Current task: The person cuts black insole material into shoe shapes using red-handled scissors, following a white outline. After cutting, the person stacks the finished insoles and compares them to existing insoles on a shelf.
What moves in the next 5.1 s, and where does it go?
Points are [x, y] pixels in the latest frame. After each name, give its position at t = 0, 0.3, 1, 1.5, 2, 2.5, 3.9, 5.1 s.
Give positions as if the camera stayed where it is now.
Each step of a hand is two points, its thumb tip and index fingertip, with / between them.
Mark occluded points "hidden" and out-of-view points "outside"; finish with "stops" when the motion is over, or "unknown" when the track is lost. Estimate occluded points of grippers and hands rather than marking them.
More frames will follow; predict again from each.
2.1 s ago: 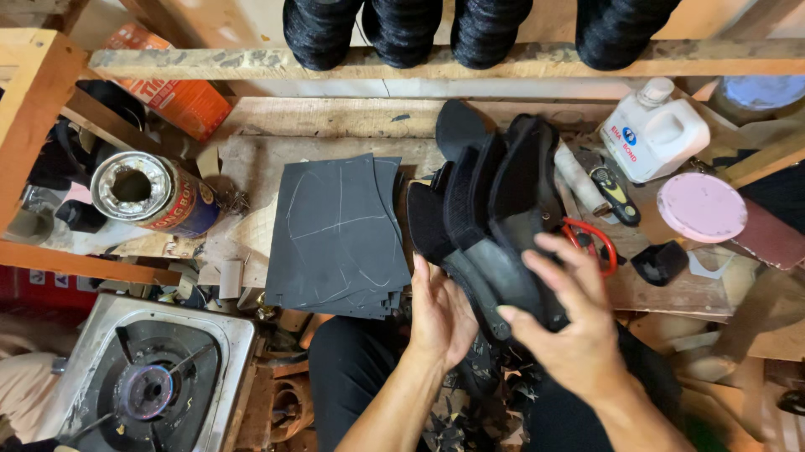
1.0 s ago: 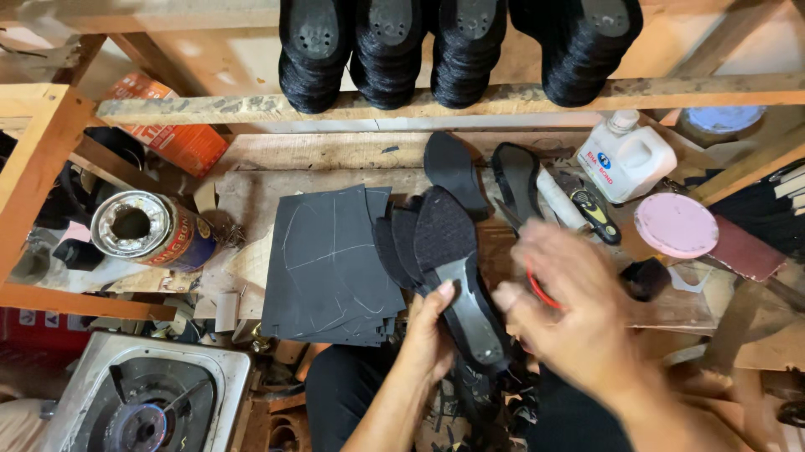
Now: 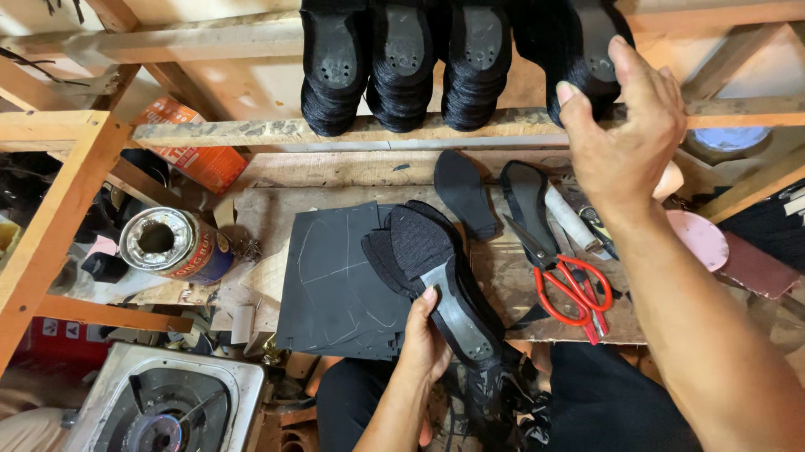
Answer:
black insole with grey shank: [528, 210] [528, 210] [522, 191] [567, 177] [565, 230] [566, 240] [690, 42] hidden
tall stack of black insoles: [579, 56] [575, 62] [578, 90] stops
left hand: [430, 289]/[459, 280] [431, 289]/[460, 280] [434, 289]/[463, 279] [435, 289]/[464, 279] [431, 288]/[461, 280] [429, 288]/[459, 278] [433, 284]/[458, 275] [421, 277]/[460, 264]
right hand: [572, 100]/[614, 50] [585, 93]/[619, 43] [503, 223]/[542, 180] [559, 150]/[562, 141] [617, 222]/[524, 229] [612, 243]/[521, 245] [708, 12]/outside [500, 310]/[511, 274]

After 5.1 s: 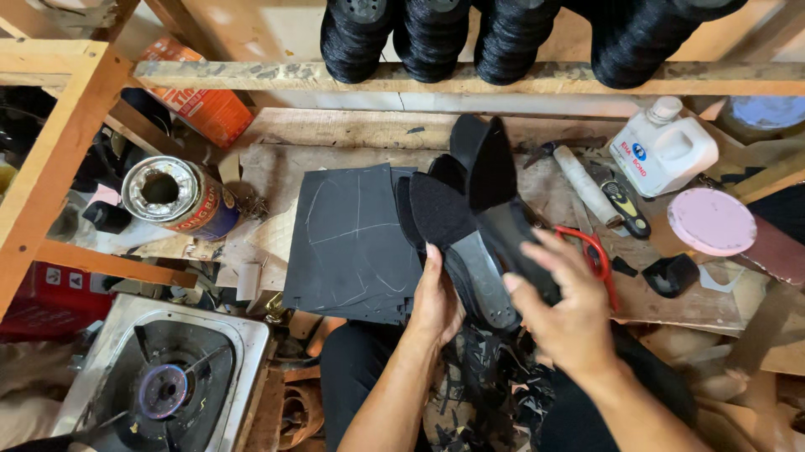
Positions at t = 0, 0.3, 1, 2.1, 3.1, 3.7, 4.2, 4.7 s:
bunch of black insoles: [463, 245] [473, 234] [463, 238] [453, 240] [463, 237] [463, 236] [463, 237] [473, 228]
pointed black insole: [506, 201] [486, 215] [586, 213] stops
left hand: [430, 245]/[471, 234] [432, 245]/[469, 234] [426, 248]/[467, 234] [406, 251]/[459, 241] [411, 245]/[458, 222] [410, 246]/[459, 225] [412, 247]/[461, 224] [418, 245]/[457, 219]
right hand: [511, 281]/[526, 245] [494, 292]/[511, 253] [486, 306]/[504, 275] [450, 317]/[473, 267] [592, 263]/[620, 226] [619, 255]/[651, 223] [549, 289]/[571, 253] [481, 286]/[498, 253]

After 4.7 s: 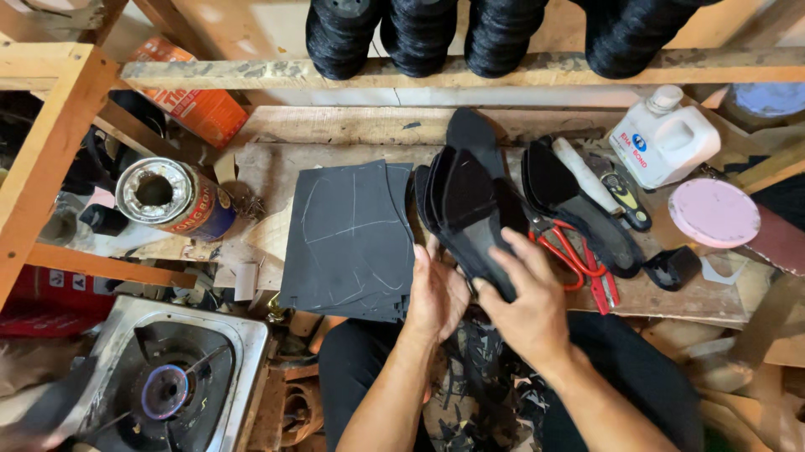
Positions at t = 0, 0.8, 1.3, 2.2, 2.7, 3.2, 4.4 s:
bunch of black insoles: [470, 223] [464, 238] [468, 230] [473, 224] [482, 228] [482, 228] [411, 239]
left hand: [415, 243]/[455, 215] [410, 246]/[462, 221] [407, 247]/[454, 218] [407, 247]/[452, 218] [440, 249]/[461, 222] [421, 237]/[473, 214] [379, 253]/[422, 231]
right hand: [480, 282]/[496, 248] [528, 282]/[542, 253] [484, 296]/[495, 260] [474, 287]/[489, 251] [490, 295]/[504, 257] [496, 303]/[505, 258] [564, 254]/[569, 230]

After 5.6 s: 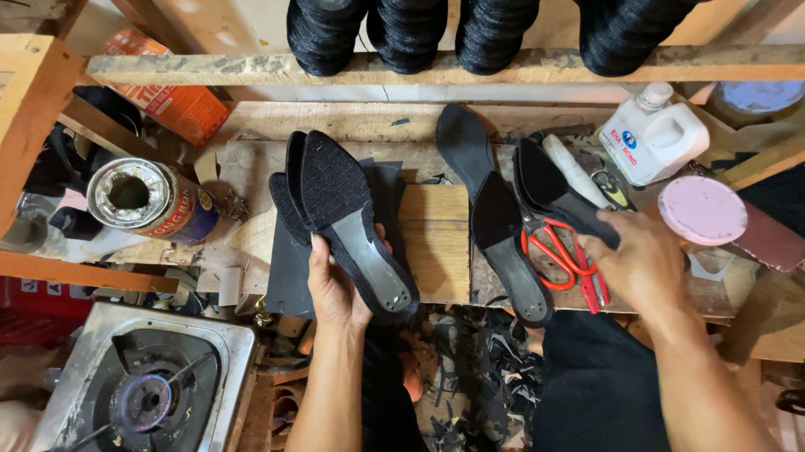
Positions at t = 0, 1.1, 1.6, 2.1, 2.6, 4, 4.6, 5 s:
bunch of black insoles: [346, 223] [403, 248] [400, 240] [386, 236] [401, 245] [360, 258] [378, 254] [413, 247]
pointed black insole: [563, 195] [567, 209] [567, 209] [567, 209] [567, 209] [567, 209] [569, 197] [484, 222]
pointed black insole: hidden hidden hidden [472, 230] [459, 231] [433, 242] [434, 234] [434, 234]
left hand: [312, 238]/[351, 215] [368, 267]/[399, 238] [371, 258]/[396, 231] [361, 255]/[400, 226] [362, 254]/[417, 234] [320, 277]/[373, 245] [338, 268]/[398, 242] [375, 262]/[426, 243]
right hand: [581, 238]/[603, 211] [477, 299]/[516, 249] [458, 314]/[493, 261] [497, 296]/[524, 264] [489, 302]/[520, 267] [445, 283]/[464, 250] [587, 235]/[607, 214] [500, 287]/[515, 262]

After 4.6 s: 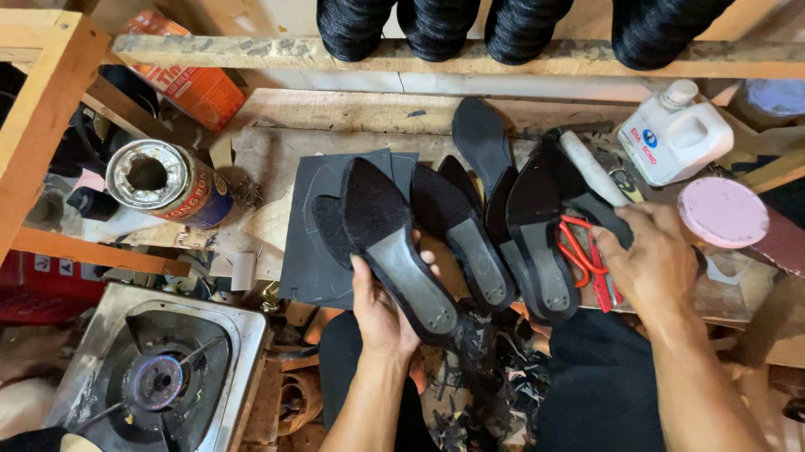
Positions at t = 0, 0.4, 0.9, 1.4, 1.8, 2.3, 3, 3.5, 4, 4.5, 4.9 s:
bunch of black insoles: [390, 245] [424, 240] [415, 239] [363, 232] [390, 237] [437, 242] [424, 252] [462, 204] [463, 220] stops
pointed black insole: [586, 195] [502, 215] [422, 240] [368, 228] [394, 234] hidden hidden hidden hidden hidden hidden
pointed black insole: [462, 235] [462, 235] [462, 235] [450, 219] [466, 226] [466, 226] [466, 226] hidden hidden hidden hidden
left hand: [351, 257]/[412, 234] [388, 253]/[439, 236] [385, 254]/[414, 228] [329, 246]/[382, 221] [360, 245]/[390, 226] [389, 251]/[446, 233] [357, 251]/[434, 217] [366, 220]/[353, 189] [376, 222]/[373, 197] [385, 224]/[384, 201] [382, 225]/[383, 203]
right hand: [601, 234]/[622, 213] [513, 282]/[529, 258] [436, 310]/[449, 278] [467, 271]/[479, 249] [537, 273]/[556, 254] [455, 314]/[464, 284] [448, 320]/[478, 274] [469, 277]/[482, 254] [685, 112]/[719, 88] outside [757, 154]/[781, 140]

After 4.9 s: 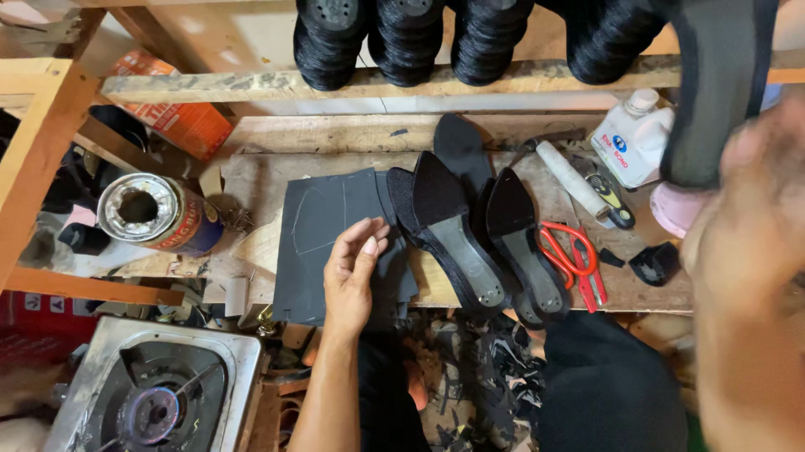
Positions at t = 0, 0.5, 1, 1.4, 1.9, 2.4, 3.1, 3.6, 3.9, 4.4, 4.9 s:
black insole with grey shank: [717, 88] [570, 216] [560, 205] [609, 199] stops
tall stack of black insoles: [610, 38] [610, 38] [610, 38] [610, 38] [610, 38] [610, 38] [610, 38] [610, 38] [610, 38] [664, 15] [463, 237]
black insole with grey shank: hidden hidden hidden [562, 207] [513, 245] [537, 226] [458, 223] hidden hidden hidden hidden
left hand: [371, 242]/[372, 221] [368, 242]/[368, 221] [368, 244]/[369, 221] [367, 245]/[369, 222] [368, 245]/[369, 223] [368, 245]/[368, 223] [373, 245]/[374, 223] [372, 244]/[374, 223] [372, 244]/[373, 221] [374, 243]/[375, 222] [376, 297]/[427, 261]
right hand: [718, 153]/[738, 138] [596, 269]/[606, 255] [559, 259]/[580, 243] [564, 259]/[588, 241] [518, 299]/[536, 269] [538, 286]/[552, 262] [475, 284]/[491, 256] [466, 293]/[487, 253] [617, 103]/[673, 45] [655, 52]/[679, 31] [482, 346]/[518, 312]

